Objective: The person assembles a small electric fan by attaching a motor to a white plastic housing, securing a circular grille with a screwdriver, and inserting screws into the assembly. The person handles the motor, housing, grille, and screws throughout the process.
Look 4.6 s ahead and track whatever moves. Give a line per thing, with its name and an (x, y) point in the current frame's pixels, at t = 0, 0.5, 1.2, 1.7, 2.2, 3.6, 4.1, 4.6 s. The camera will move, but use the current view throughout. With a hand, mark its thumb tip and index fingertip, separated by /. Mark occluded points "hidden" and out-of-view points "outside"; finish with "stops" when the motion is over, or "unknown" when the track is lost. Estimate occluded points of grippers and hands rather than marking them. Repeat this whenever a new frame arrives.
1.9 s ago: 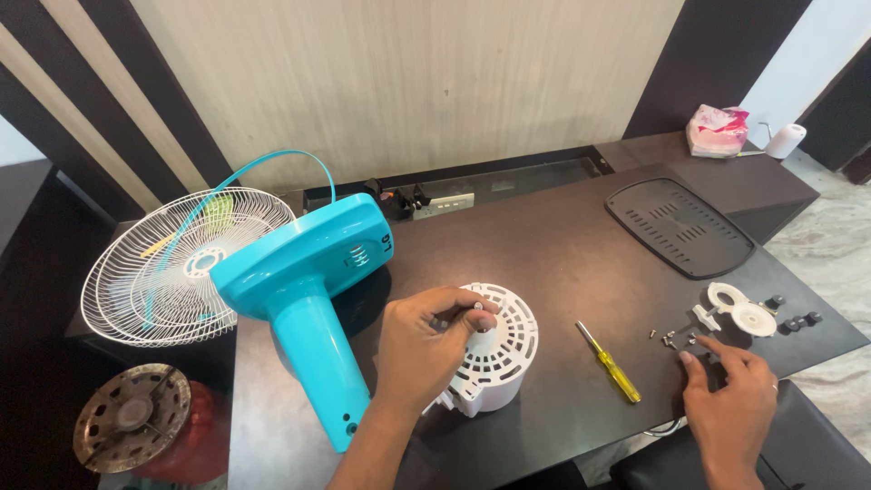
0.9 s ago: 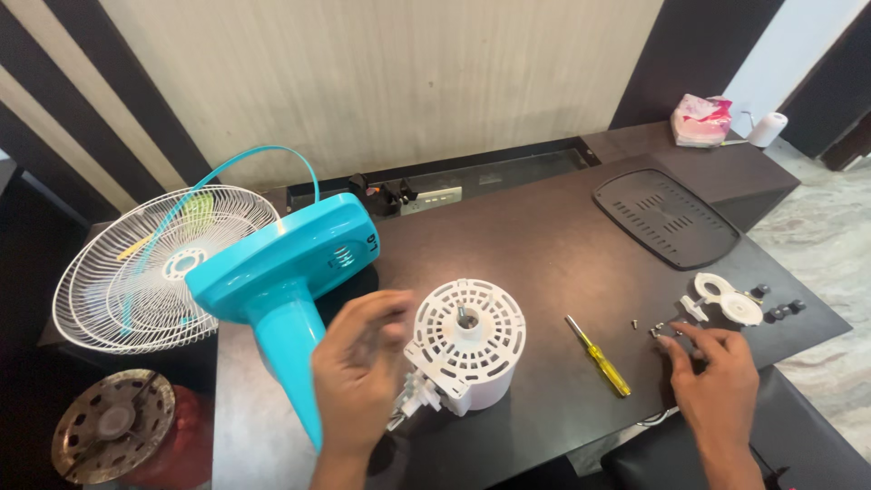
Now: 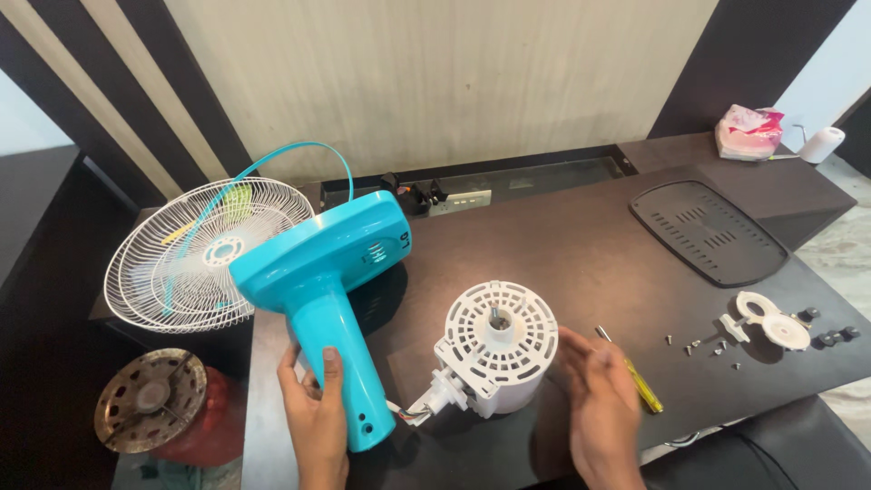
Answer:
turquoise fan base with neck: (320, 298) (338, 317) (342, 307) stops
white fan motor housing: (498, 346) (499, 329) (467, 304) (470, 303) (468, 297) (469, 288) (467, 281) (471, 287)
small metal screw: hidden hidden hidden hidden hidden (549, 274) (546, 299) (545, 304)
left hand: (332, 353)/(304, 343) (372, 384)/(329, 387) (432, 325)/(420, 309) (486, 298)/(496, 281) (480, 282)/(490, 271) (510, 329)/(518, 321) (516, 319)/(524, 314) (524, 312)/(529, 311)
right hand: (604, 353)/(581, 345) (530, 301)/(514, 291) (481, 267)/(459, 259) (481, 265)/(461, 256) (469, 271)/(465, 264) (554, 271)/(546, 269) (556, 304)/(549, 288) (553, 314)/(548, 297)

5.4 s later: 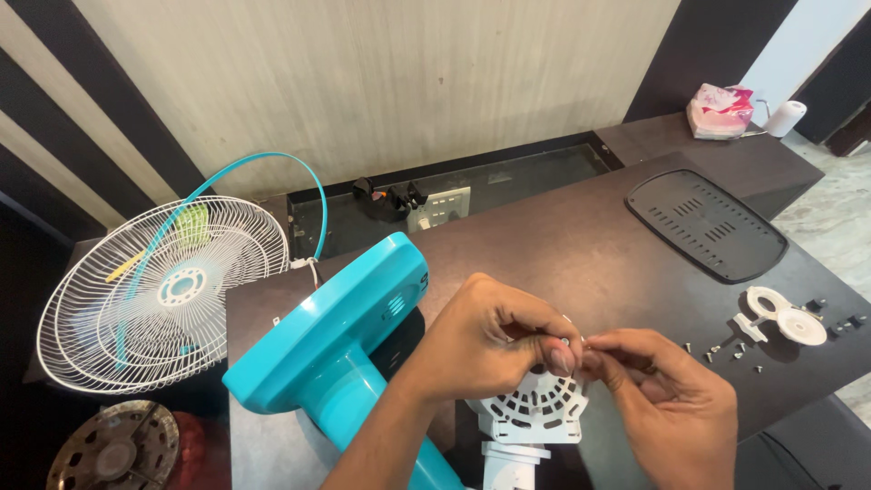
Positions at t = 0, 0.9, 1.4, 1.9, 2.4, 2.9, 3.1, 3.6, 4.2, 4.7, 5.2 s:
white fan motor housing: (532, 392) (522, 407) (522, 407) (522, 405) (522, 409) (516, 413) (513, 414) (517, 411) (513, 409) stops
small metal screw: (584, 343) (574, 378) (566, 382) (565, 379) (568, 383) hidden hidden hidden hidden hidden hidden
left hand: (559, 348)/(575, 353) (533, 399)/(555, 397) (536, 409)/(536, 401) (545, 414)/(547, 405) (550, 411)/(555, 404) (549, 398)/(559, 396) (548, 397)/(557, 395) (540, 390)/(561, 390) (553, 389)/(559, 386) (545, 383)/(554, 384) (544, 379)/(557, 378)
right hand: (595, 361)/(592, 336) (588, 395)/(584, 367) (584, 390)/(581, 370) (584, 404)/(577, 377) (584, 405)/(574, 377) (574, 404)/(565, 381) (566, 408)/(566, 388) (587, 394)/(576, 387) (577, 377)/(565, 377) (576, 386)/(562, 374) (591, 388)/(573, 380)

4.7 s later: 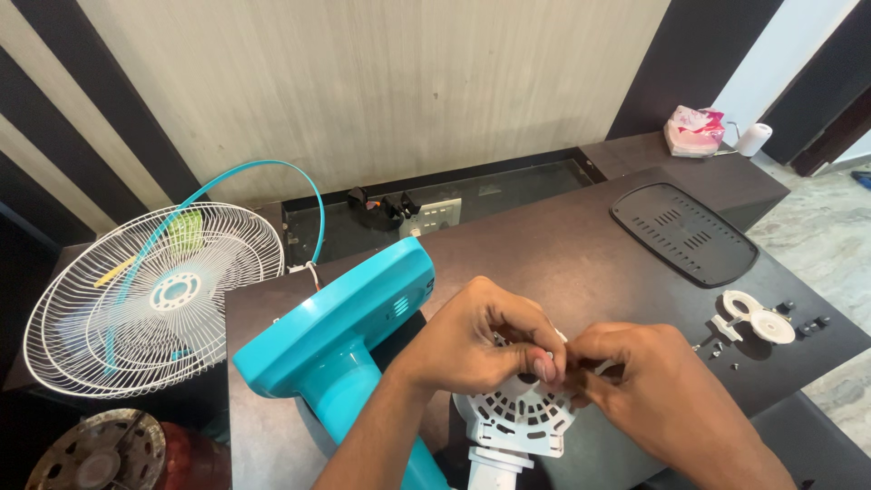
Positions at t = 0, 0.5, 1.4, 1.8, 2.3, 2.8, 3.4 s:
right hand: (572, 378)/(559, 367) (586, 379)/(570, 373) (582, 385)/(574, 369) (581, 386)/(574, 369) (586, 393)/(572, 366) (581, 392)/(567, 365) (567, 392)/(568, 367)

